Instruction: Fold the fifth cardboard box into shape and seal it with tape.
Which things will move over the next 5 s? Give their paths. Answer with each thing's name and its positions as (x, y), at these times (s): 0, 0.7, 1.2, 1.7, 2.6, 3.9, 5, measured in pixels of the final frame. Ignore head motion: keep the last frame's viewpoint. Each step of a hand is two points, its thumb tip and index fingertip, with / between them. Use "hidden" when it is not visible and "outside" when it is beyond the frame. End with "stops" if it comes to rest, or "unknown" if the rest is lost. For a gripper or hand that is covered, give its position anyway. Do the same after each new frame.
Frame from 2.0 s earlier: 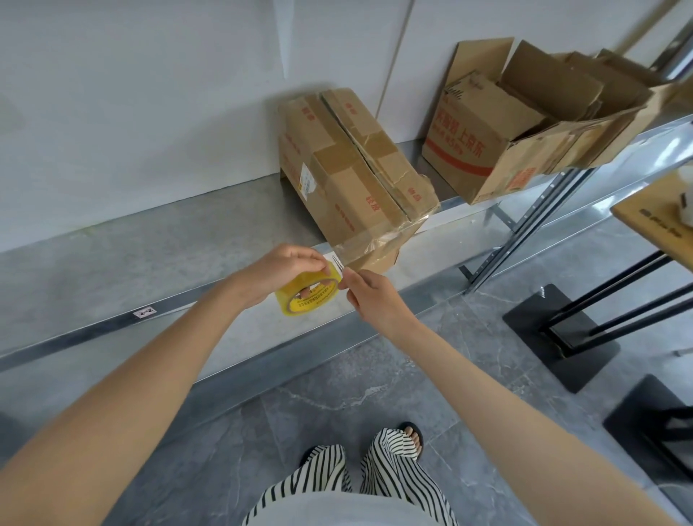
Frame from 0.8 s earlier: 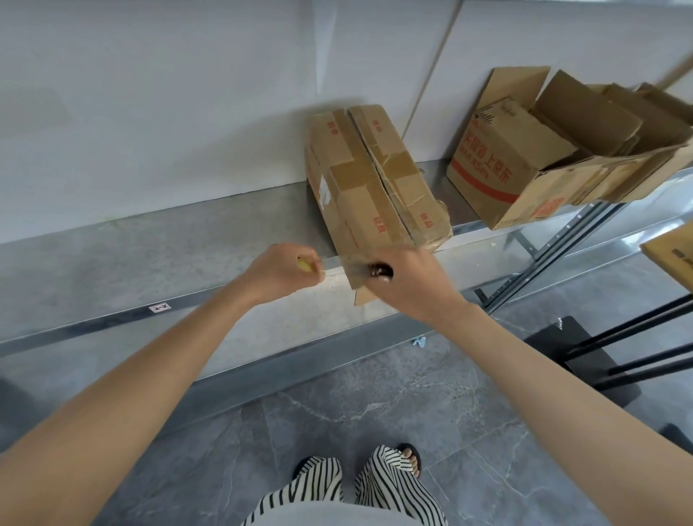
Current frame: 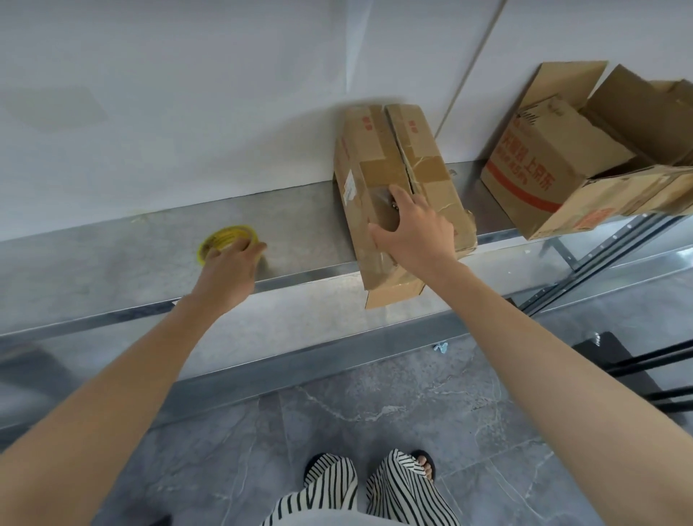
narrow taped cardboard box: (398, 197) (398, 197) (398, 197) (398, 197) (401, 190) (406, 189) (420, 190)
yellow tape roll: (227, 246) (209, 248) (216, 252) stops
small black snips: (395, 204) (388, 195) (423, 201) (443, 207) (481, 211) (552, 212) (552, 212)
left hand: (247, 263)/(261, 247) (247, 262)/(234, 230) (366, 255)/(376, 250) (363, 260)/(360, 243) (389, 230)/(371, 202) (421, 231)/(377, 200) (434, 244)/(400, 211)
right hand: (374, 215)/(393, 183) (363, 209)/(383, 183) (391, 211)/(384, 177) (396, 216)/(383, 186) (456, 216)/(456, 219) (448, 217)/(447, 176) (466, 220)/(474, 185)

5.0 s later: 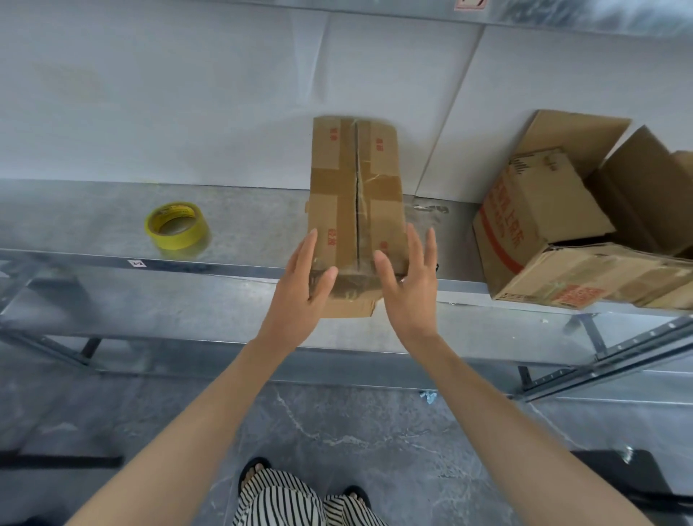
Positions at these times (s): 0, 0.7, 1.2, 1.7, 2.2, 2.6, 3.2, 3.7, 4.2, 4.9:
narrow taped cardboard box: (354, 213) (349, 212) (325, 218) (282, 217) (275, 210) (274, 209) (276, 208) (281, 213) (248, 216) (252, 246)
small black snips: (412, 257) (412, 257) (412, 257) (412, 257) (412, 257) (399, 245) (333, 238) hidden hidden (333, 251)
left hand: (333, 267)/(314, 226) (323, 277)/(313, 233) (306, 272)/(282, 236) (231, 258)/(233, 237) (253, 258)/(228, 229) (252, 259)/(227, 229) (253, 260)/(229, 230) (254, 257)/(232, 226) (238, 268)/(202, 214) (233, 293)/(212, 247)
right hand: (374, 251)/(404, 220) (393, 264)/(395, 236) (366, 268)/(373, 238) (321, 257)/(326, 237) (400, 252)/(400, 233) (406, 254)/(402, 252) (334, 241)/(335, 234) (312, 251)/(316, 225) (265, 267)/(289, 239) (272, 285)/(279, 245)

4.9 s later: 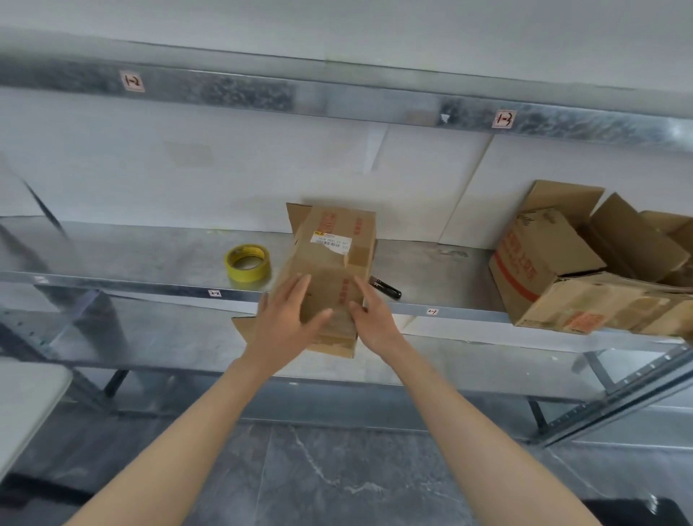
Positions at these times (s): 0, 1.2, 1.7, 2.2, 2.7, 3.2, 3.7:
narrow taped cardboard box: (325, 277) (324, 280) (380, 270) (389, 278) (427, 280) (493, 284) (515, 261)
left hand: (331, 306)/(306, 274) (299, 299)/(280, 276) (381, 286)/(360, 242) (365, 294)/(370, 264) (372, 281)/(380, 247) (459, 276)/(453, 239) (485, 242)/(477, 212)
right hand: (352, 303)/(354, 274) (375, 302)/(371, 276) (365, 257)/(384, 231) (426, 269)/(416, 242) (502, 294)/(484, 267) (550, 269)/(539, 250) (573, 244)/(558, 216)

